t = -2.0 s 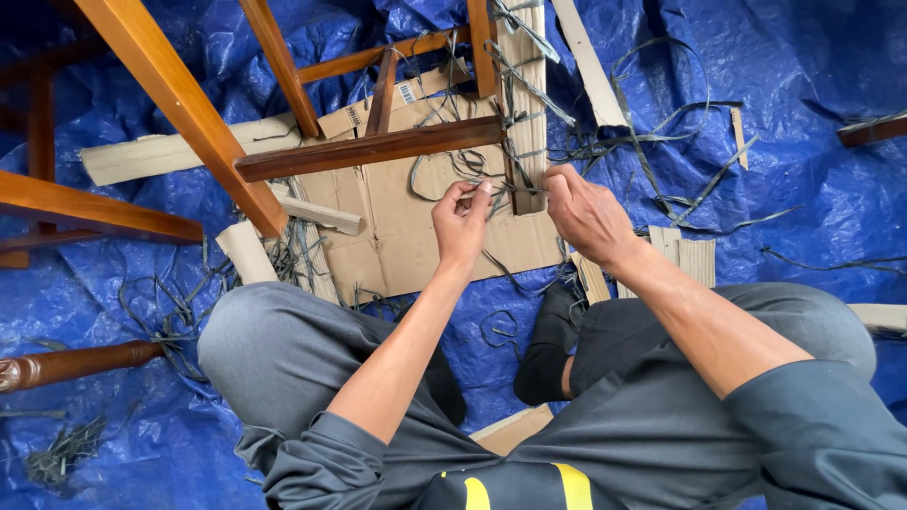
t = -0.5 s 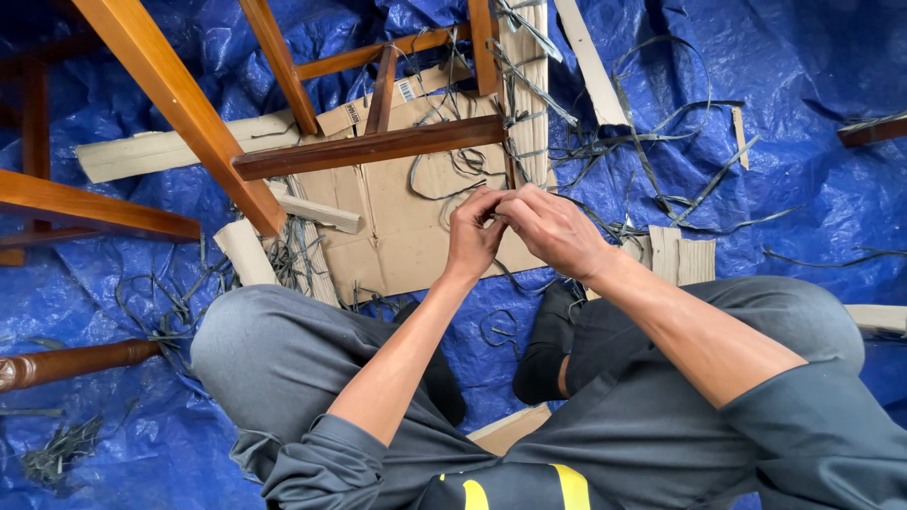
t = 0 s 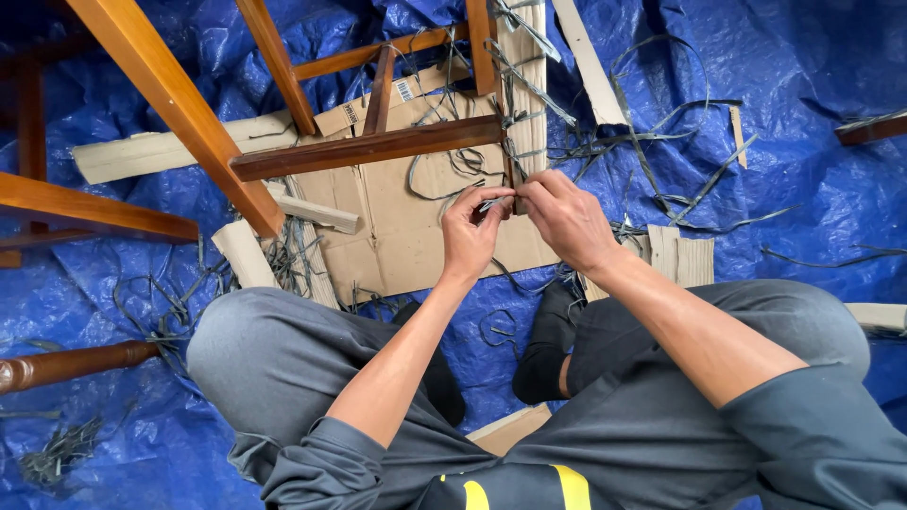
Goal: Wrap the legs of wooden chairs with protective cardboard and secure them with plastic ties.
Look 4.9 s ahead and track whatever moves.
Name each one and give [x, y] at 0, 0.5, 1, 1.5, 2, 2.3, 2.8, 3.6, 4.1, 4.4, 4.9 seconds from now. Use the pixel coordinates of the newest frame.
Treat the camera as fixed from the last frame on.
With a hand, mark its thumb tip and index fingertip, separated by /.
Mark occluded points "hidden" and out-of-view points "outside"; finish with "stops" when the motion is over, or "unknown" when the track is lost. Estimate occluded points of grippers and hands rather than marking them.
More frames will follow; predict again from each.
left hand: [504, 200]/[509, 192] [488, 204]/[480, 182] [489, 205]/[484, 203] [509, 215]/[505, 213] [499, 196]/[500, 192] [502, 203]/[513, 183] [509, 202]/[505, 196] [493, 184]/[496, 188] [500, 188]/[500, 187] [523, 199]/[519, 194] [516, 197]/[509, 189]
right hand: [526, 202]/[524, 191] [533, 209]/[529, 200] [525, 204]/[523, 195] [517, 203]/[516, 192] [515, 205]/[514, 200] [515, 203]/[515, 199] [525, 209]/[527, 200] [542, 209]/[552, 207] [541, 202]/[545, 198] [531, 201]/[534, 194] [529, 201]/[529, 193]

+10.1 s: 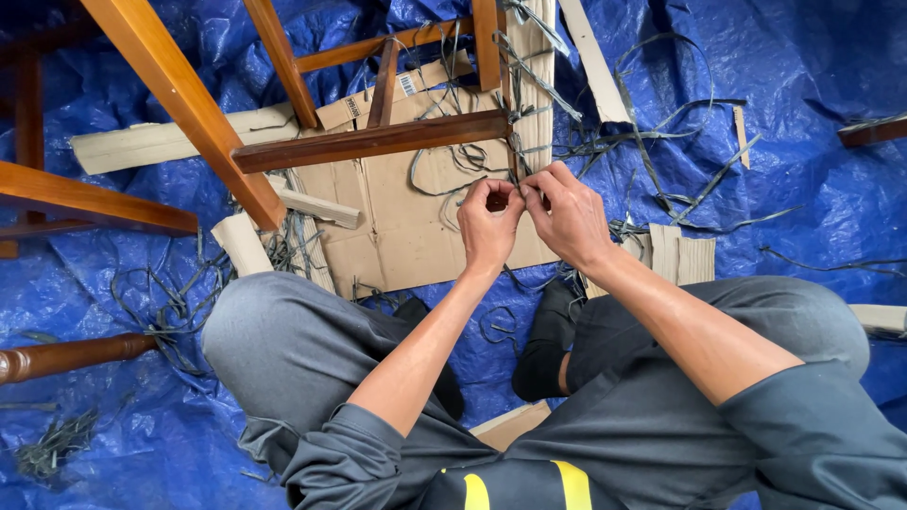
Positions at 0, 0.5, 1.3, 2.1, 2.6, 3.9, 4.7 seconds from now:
gray-green plastic tie: hidden hidden hidden [658, 228] [726, 131] outside outside
left hand: [519, 190]/[510, 190] [518, 195]/[508, 192] [500, 192]/[495, 186] [476, 207]/[473, 198] [479, 148]/[478, 143] outside outside
right hand: [525, 191]/[526, 187] [525, 185]/[535, 184] [670, 129]/[666, 124] [665, 243]/[666, 232] [721, 147]/[722, 153] outside outside

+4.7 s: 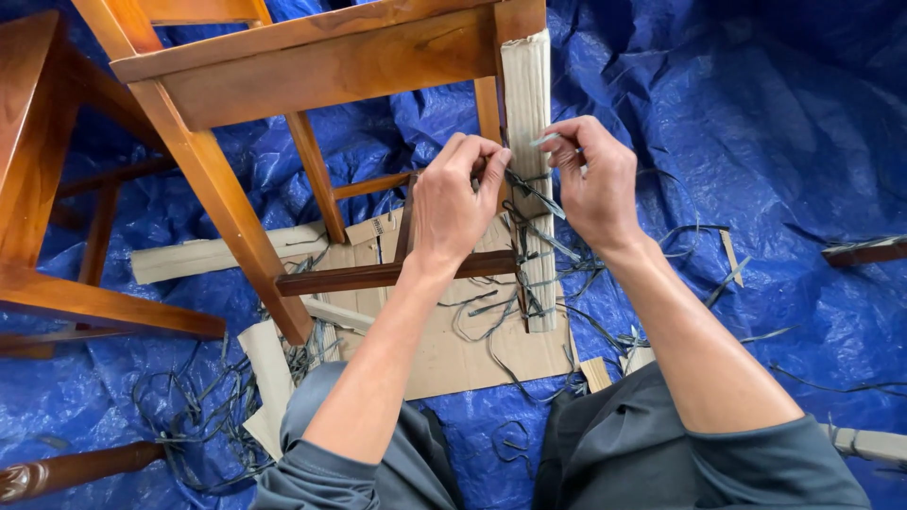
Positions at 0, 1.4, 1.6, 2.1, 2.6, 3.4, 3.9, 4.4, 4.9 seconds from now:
gray-green plastic tie: [527, 144] [524, 143] [529, 141] [513, 151] [511, 147] [539, 131] [526, 140] [509, 147] [528, 139]
left hand: [506, 152]/[494, 157] [524, 147]/[517, 125] [520, 147]/[512, 143] [502, 143]/[498, 139] [494, 135]/[501, 141] [531, 138]/[528, 126] [518, 137]/[513, 124] [513, 147]/[497, 150] [535, 139]/[517, 128]
right hand: [552, 136]/[549, 135] [532, 139]/[534, 147] [538, 133]/[533, 143] [520, 151]/[516, 141] [529, 152]/[528, 146] [542, 119]/[550, 122] [531, 141]/[538, 138] [526, 134]/[529, 131] [525, 148]/[520, 139]

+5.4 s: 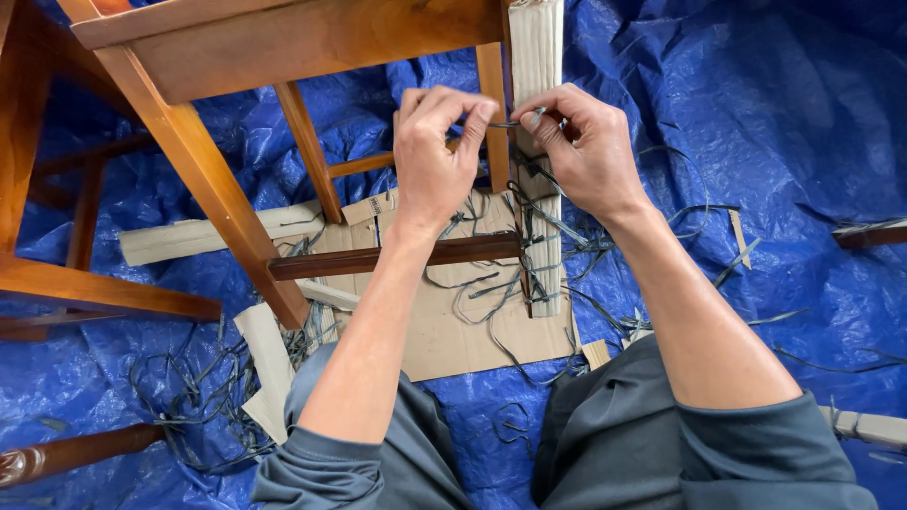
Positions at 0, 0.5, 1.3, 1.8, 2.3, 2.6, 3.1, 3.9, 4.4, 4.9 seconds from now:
gray-green plastic tie: [510, 123] [523, 123] [534, 114] [526, 107] [523, 93] stops
gray-green plastic tie: hidden hidden hidden hidden hidden hidden [648, 361] [684, 136] [549, 72] [563, 32]
left hand: [492, 110]/[487, 109] [509, 122]/[507, 108] [520, 105]/[525, 88] [503, 91]/[497, 87] [496, 99]/[492, 76] [482, 125]/[484, 96] [510, 144]/[511, 121] [470, 120]/[473, 105] [472, 99]/[482, 46] [469, 53]/[466, 78]
right hand: [526, 117]/[521, 114] [524, 117]/[526, 107] [542, 102]/[546, 96] [538, 119]/[546, 114] [586, 99]/[605, 79] [717, 210]/[712, 214] [663, 363]/[658, 347] [694, 166]/[696, 172] [538, 89]/[534, 82] [610, 21]/[592, 7]

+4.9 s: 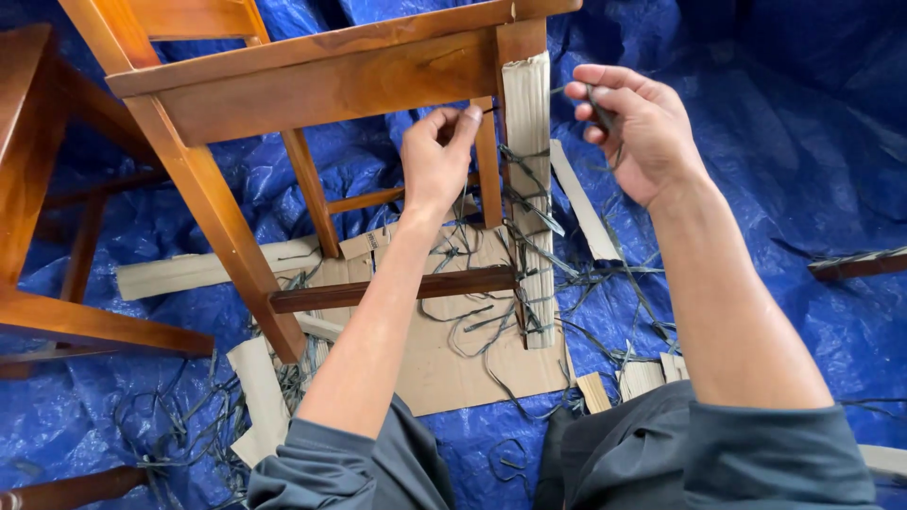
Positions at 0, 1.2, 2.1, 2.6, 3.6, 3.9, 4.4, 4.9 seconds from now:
gray-green plastic tie: [556, 92] [543, 118] [504, 121] [505, 117] [507, 110] [516, 100] [507, 103] [507, 110]
left hand: [474, 109]/[470, 129] [548, 138]/[530, 137] [494, 113]/[499, 115] [503, 122]/[493, 132] [441, 101]/[449, 107] [488, 93]/[486, 86] [505, 106]/[500, 106] [490, 124]/[481, 119]
right hand: [595, 84]/[580, 72] [542, 93]/[549, 97] [507, 127]/[509, 120] [514, 121]/[521, 114] [546, 107]/[559, 110] [536, 90]/[554, 94] [514, 114]/[513, 104] [509, 104]/[511, 105]

